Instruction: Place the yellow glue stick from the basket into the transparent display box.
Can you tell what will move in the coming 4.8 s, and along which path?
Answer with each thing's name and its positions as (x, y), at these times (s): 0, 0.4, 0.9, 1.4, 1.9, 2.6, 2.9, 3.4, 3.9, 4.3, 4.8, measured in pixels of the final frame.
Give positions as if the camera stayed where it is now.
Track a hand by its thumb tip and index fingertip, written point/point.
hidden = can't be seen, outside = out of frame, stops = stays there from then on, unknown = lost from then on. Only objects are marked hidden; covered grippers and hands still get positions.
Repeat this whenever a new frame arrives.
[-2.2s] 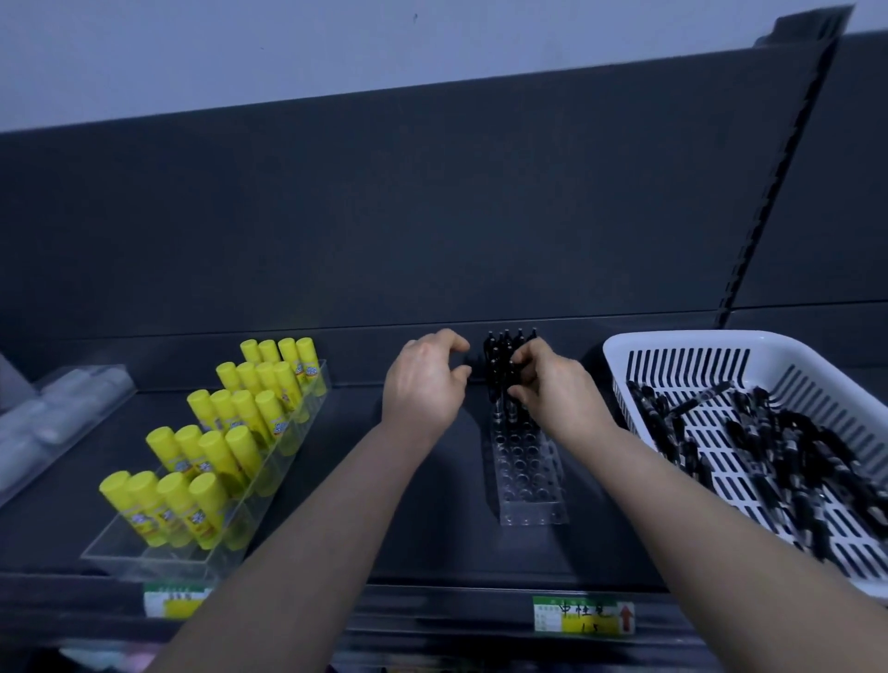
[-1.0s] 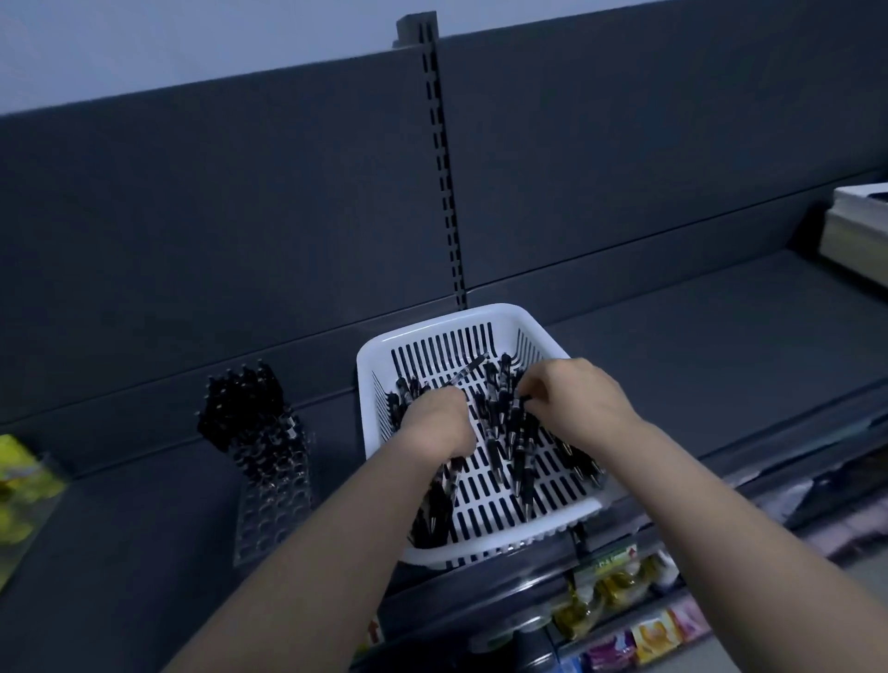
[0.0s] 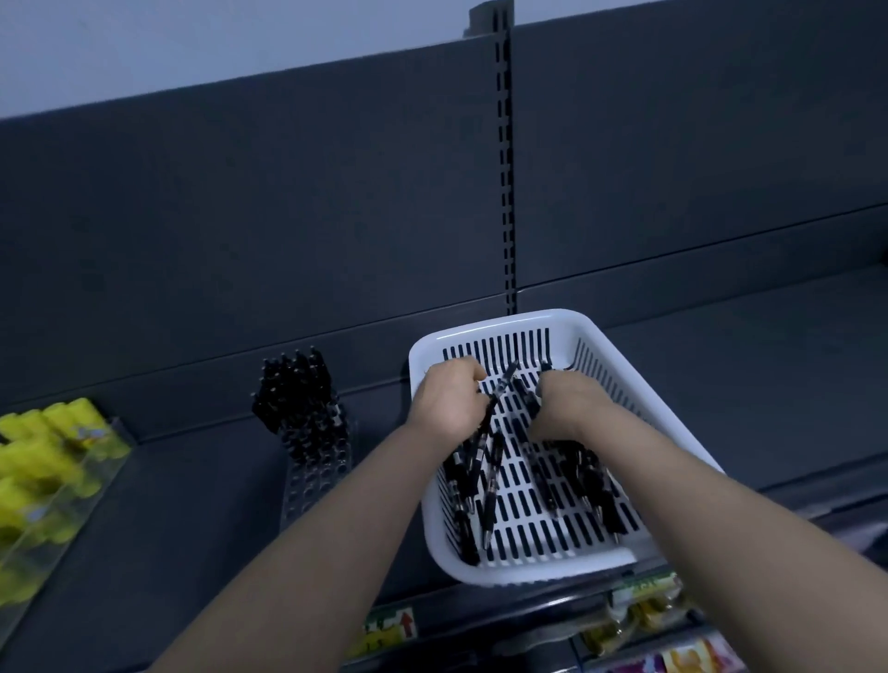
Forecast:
black gel pen: hidden (496, 496) (403, 359) (301, 394) (304, 412) (274, 413) (287, 411) hidden hidden hidden hidden
black gel pen: (545, 402) (568, 384) (454, 340) (336, 389) (321, 391) (314, 410) hidden hidden hidden hidden hidden
black gel pen: hidden hidden hidden hidden hidden hidden hidden hidden hidden (500, 369) (387, 360)
black gel pen: hidden hidden hidden hidden hidden hidden hidden hidden hidden (537, 392) (494, 356)
left hand: (472, 390)/(480, 374) (504, 438)/(505, 437) (403, 302)/(393, 275) (293, 354)/(292, 338) (303, 375)/(298, 365) (266, 376)/(263, 357) (286, 360)/(286, 342) (446, 405)/(461, 413) (504, 403)/(507, 405) (477, 351)/(474, 352) (369, 331)/(367, 319)
right hand: (535, 427)/(540, 407) (562, 358)/(558, 337) (449, 310)/(444, 265) (332, 357)/(327, 337) (320, 363)/(317, 341) (313, 399)/(314, 358) (322, 401)/(333, 337) (572, 401)/(551, 392) (598, 416)/(582, 404) (556, 382)/(538, 377) (480, 328)/(474, 304)

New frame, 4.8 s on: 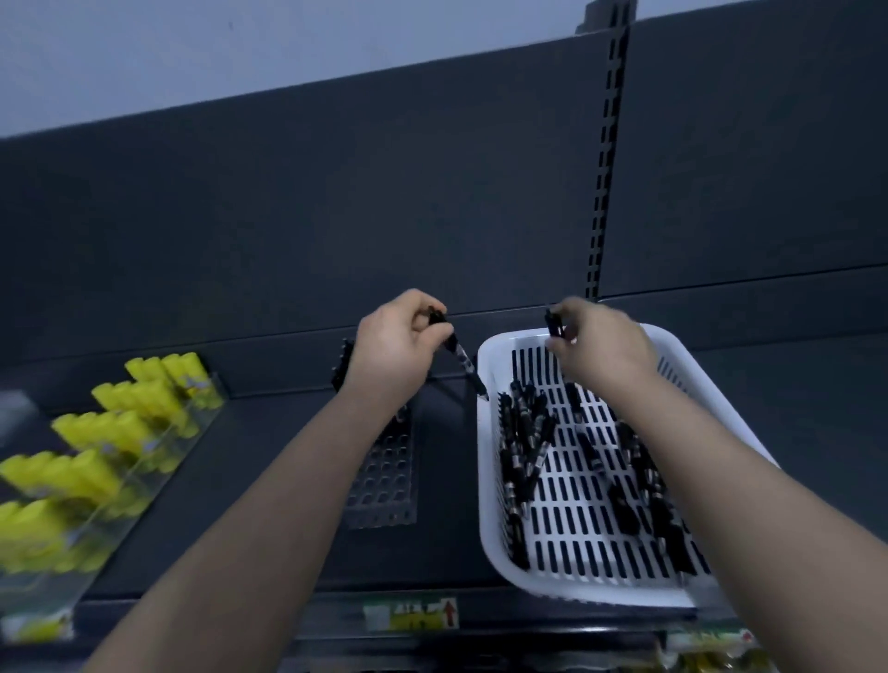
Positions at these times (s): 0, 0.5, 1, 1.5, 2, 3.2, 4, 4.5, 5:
black gel pen: (459, 354) (320, 382) (331, 403) (325, 407) hidden hidden hidden hidden hidden
black gel pen: (566, 364) (390, 376) (372, 396) (342, 400) (349, 407) hidden hidden hidden hidden
black gel pen: hidden hidden hidden hidden hidden hidden (547, 454) (560, 427) (371, 355)
black gel pen: hidden hidden hidden hidden hidden hidden (626, 425) (643, 410) (412, 380)
left hand: (445, 323)/(444, 312) (317, 343)/(321, 330) (336, 389)/(329, 376) (312, 380)/(307, 358) (287, 375)/(289, 355) (548, 425)/(557, 428) (533, 430)/(535, 435) (567, 400)/(568, 379) (368, 318)/(371, 300)
right hand: (555, 334)/(552, 309) (384, 357)/(388, 339) (369, 380)/(374, 357) (338, 384)/(344, 362) (347, 405)/(354, 386) (679, 447)/(663, 430) (655, 416)/(650, 394) (642, 373)/(652, 358) (409, 346)/(413, 328)

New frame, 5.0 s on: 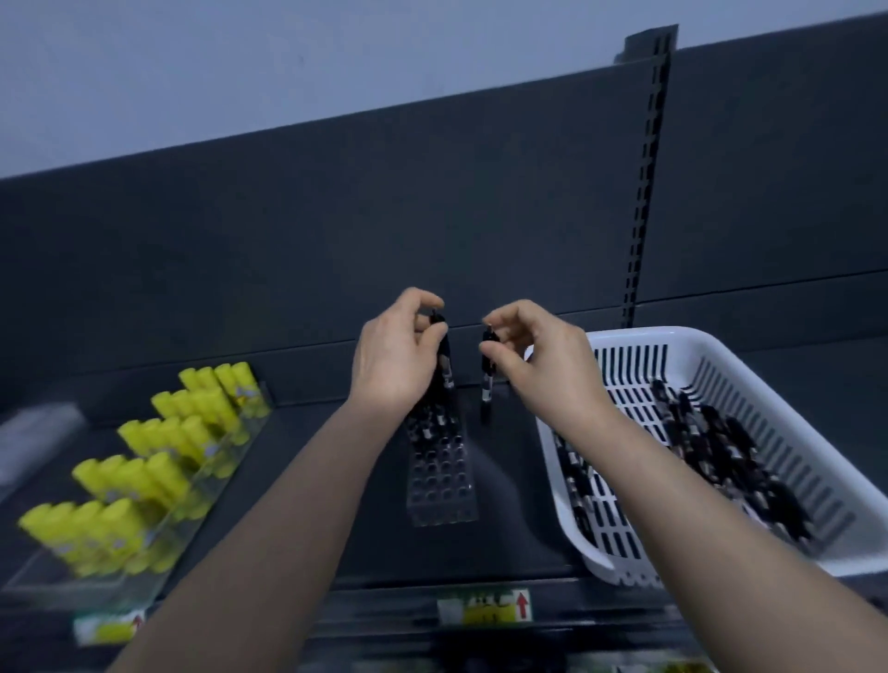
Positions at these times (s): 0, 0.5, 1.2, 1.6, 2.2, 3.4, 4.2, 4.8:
black gel pen: (443, 354) (438, 395) (426, 407) (417, 404) hidden hidden hidden hidden
black gel pen: (487, 375) (467, 392) (447, 397) (445, 402) hidden hidden hidden hidden
black gel pen: hidden hidden hidden hidden hidden (616, 401) (561, 360) (524, 370)
black gel pen: hidden hidden hidden hidden hidden hidden (615, 449) (590, 374)
left hand: (440, 319)/(441, 303) (442, 369)/(440, 353) (430, 379)/(427, 368) (405, 366)/(415, 346) (427, 347)/(442, 330) (615, 404)/(614, 369) (565, 369)/(554, 288) (503, 326)/(513, 307)
right hand: (483, 343)/(487, 326) (465, 364)/(466, 349) (446, 368)/(446, 353) (446, 376)/(446, 358) (503, 388)/(496, 374) (729, 415)/(706, 409) (608, 419)/(630, 393) (580, 357)/(584, 296)

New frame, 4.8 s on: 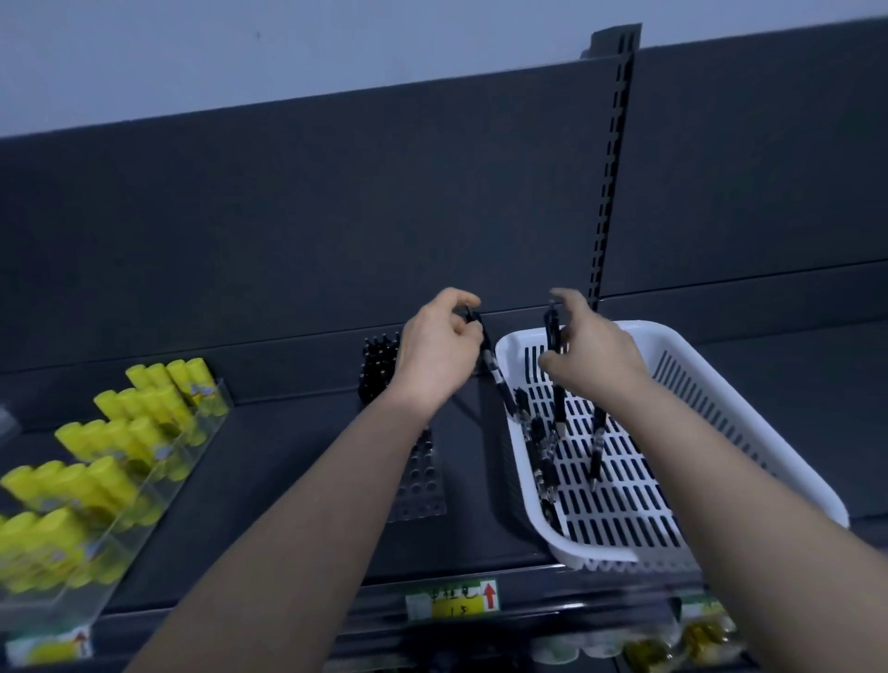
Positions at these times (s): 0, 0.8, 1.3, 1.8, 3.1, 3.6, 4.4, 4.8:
black gel pen: (493, 364) (362, 393) (369, 415) hidden hidden hidden hidden hidden
black gel pen: (556, 368) (402, 390) (394, 402) (383, 417) hidden hidden hidden hidden
black gel pen: hidden hidden hidden hidden hidden (538, 358) (402, 384) (395, 399)
black gel pen: hidden (595, 443) (595, 443) (595, 443) (595, 443) (604, 448) (430, 393) (424, 399)
left hand: (472, 320)/(482, 300) (352, 359)/(361, 347) (362, 393)/(365, 381) (329, 373)/(338, 363) (570, 402)/(581, 405) (527, 314)/(537, 291) (393, 347)/(406, 325) (393, 360)/(400, 344)
right hand: (548, 350)/(551, 291) (402, 366)/(400, 341) (390, 384)/(390, 351) (374, 410)/(383, 373) (677, 405)/(650, 399) (596, 416)/(607, 404) (437, 360)/(434, 340) (429, 369)/(424, 350)

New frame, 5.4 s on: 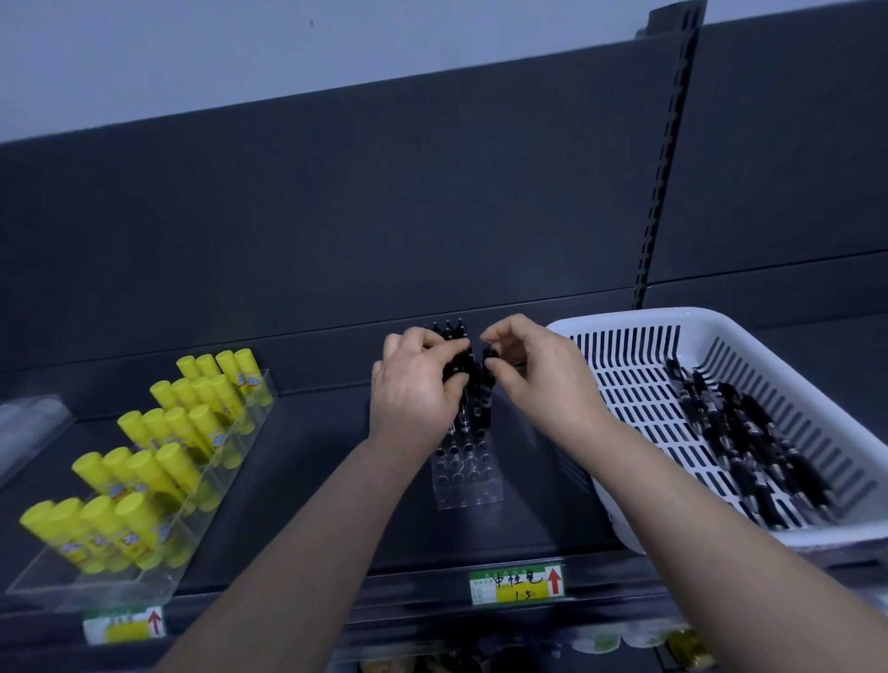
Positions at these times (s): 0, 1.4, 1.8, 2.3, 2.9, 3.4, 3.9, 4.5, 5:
black gel pen: hidden hidden (641, 388) (632, 387) (524, 341) (428, 402) (435, 422) hidden hidden
black gel pen: hidden hidden hidden (702, 414) (572, 355) (474, 406) (470, 409) (440, 404) (446, 427)
left hand: (464, 369)/(465, 332) (607, 397)/(624, 403) (645, 357)/(640, 331) (632, 354)/(629, 325) (519, 285)/(515, 259) (420, 373)/(429, 349) (421, 400)/(432, 379) (379, 389)/(397, 370) (377, 371)/(399, 358)
right hand: (489, 361)/(484, 341) (732, 390)/(711, 378) (759, 410)/(725, 405) (705, 382)/(705, 367) (564, 305)/(575, 295) (469, 385)/(471, 369) (467, 386)/(468, 367) (436, 379)/(436, 354) (442, 422)/(447, 385)

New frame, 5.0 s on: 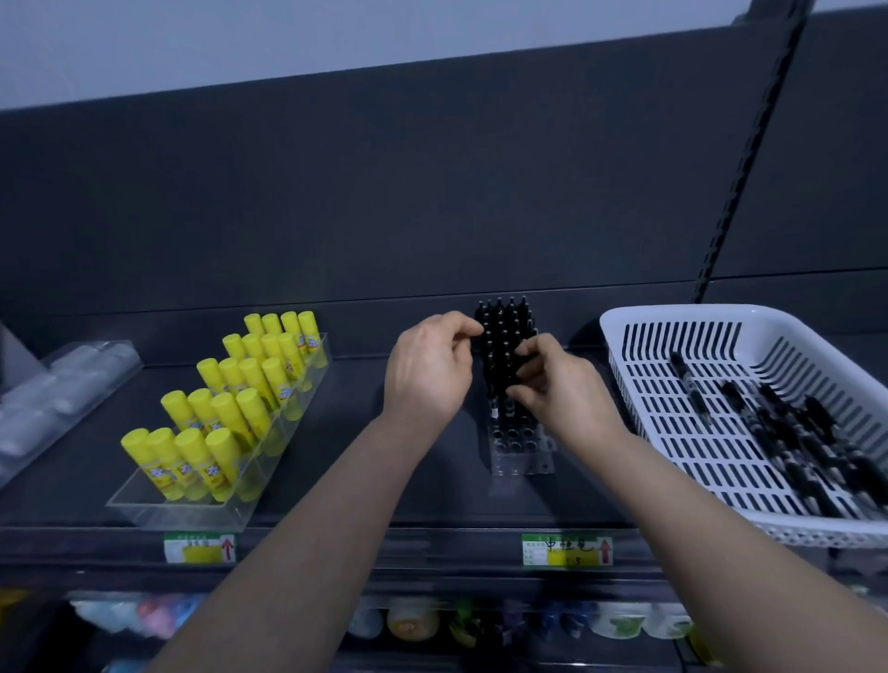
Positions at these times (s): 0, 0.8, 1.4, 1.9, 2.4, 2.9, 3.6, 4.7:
black gel pen: (690, 387) (710, 397) (701, 367) (610, 325) (539, 372) (533, 382) (533, 373) hidden
black gel pen: hidden hidden hidden (687, 335) (581, 367) (560, 374) (546, 396) hidden
left hand: (455, 334)/(476, 324) (687, 369)/(696, 375) (701, 332)/(691, 296) (595, 274)/(595, 253) (542, 341)/(541, 322) (538, 354)/(535, 330) (533, 321)/(535, 302) (683, 368)/(694, 368)
right hand: (508, 390)/(517, 355) (843, 399)/(813, 385) (760, 381)/(737, 373) (686, 300)/(679, 258) (583, 336)/(585, 313) (565, 350)/(567, 327) (552, 377)/(562, 337) (806, 407)/(772, 398)

